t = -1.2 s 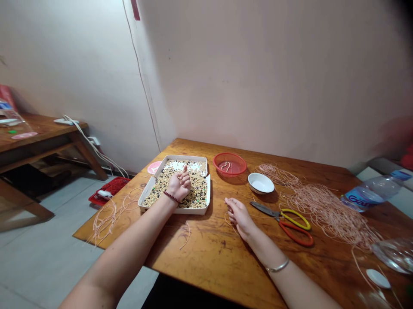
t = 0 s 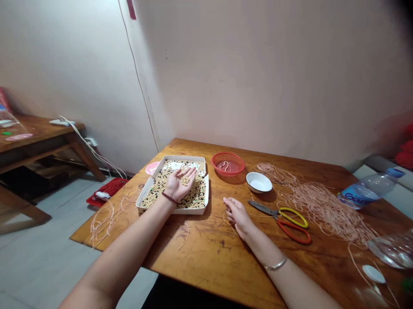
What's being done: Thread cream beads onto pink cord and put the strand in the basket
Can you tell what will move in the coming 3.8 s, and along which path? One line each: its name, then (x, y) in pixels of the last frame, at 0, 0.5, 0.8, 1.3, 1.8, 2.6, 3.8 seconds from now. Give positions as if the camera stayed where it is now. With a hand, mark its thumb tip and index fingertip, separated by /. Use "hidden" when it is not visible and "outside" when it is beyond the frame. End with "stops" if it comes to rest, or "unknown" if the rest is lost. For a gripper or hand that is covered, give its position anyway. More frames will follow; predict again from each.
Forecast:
handful of cream beads: (185, 181) (184, 181) (184, 182) (185, 183) (185, 183) (187, 181) (195, 180)
length of pink cord: (224, 215) (224, 215) (224, 215) (223, 216) (224, 216) (223, 213) (225, 207)
left hand: (182, 169)/(190, 166) (184, 174)/(189, 168) (186, 176)/(188, 168) (189, 181)/(190, 167) (184, 173)/(187, 169) (177, 167)/(189, 168) (191, 174)/(200, 175)

